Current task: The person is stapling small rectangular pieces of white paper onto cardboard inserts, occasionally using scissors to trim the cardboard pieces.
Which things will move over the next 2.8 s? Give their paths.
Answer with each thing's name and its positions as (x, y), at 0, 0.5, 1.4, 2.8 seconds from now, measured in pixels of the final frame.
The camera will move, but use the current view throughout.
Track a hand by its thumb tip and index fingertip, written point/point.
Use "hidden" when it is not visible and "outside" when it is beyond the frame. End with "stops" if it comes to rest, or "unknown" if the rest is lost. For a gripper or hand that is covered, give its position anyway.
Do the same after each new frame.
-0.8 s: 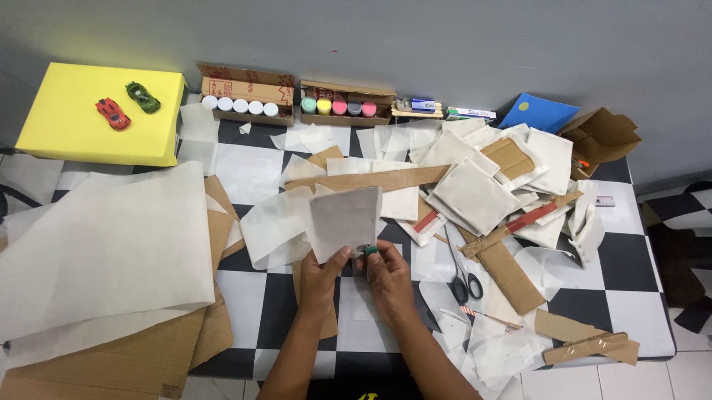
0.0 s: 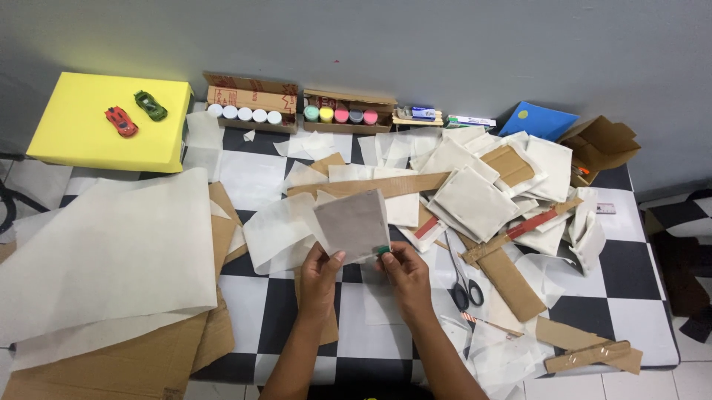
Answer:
small green stapler: (382, 250) (372, 260) (362, 269) (382, 255)
right hand: (385, 253)/(381, 247) (373, 265)/(372, 249) (362, 274)/(365, 266) (384, 261)/(377, 257)

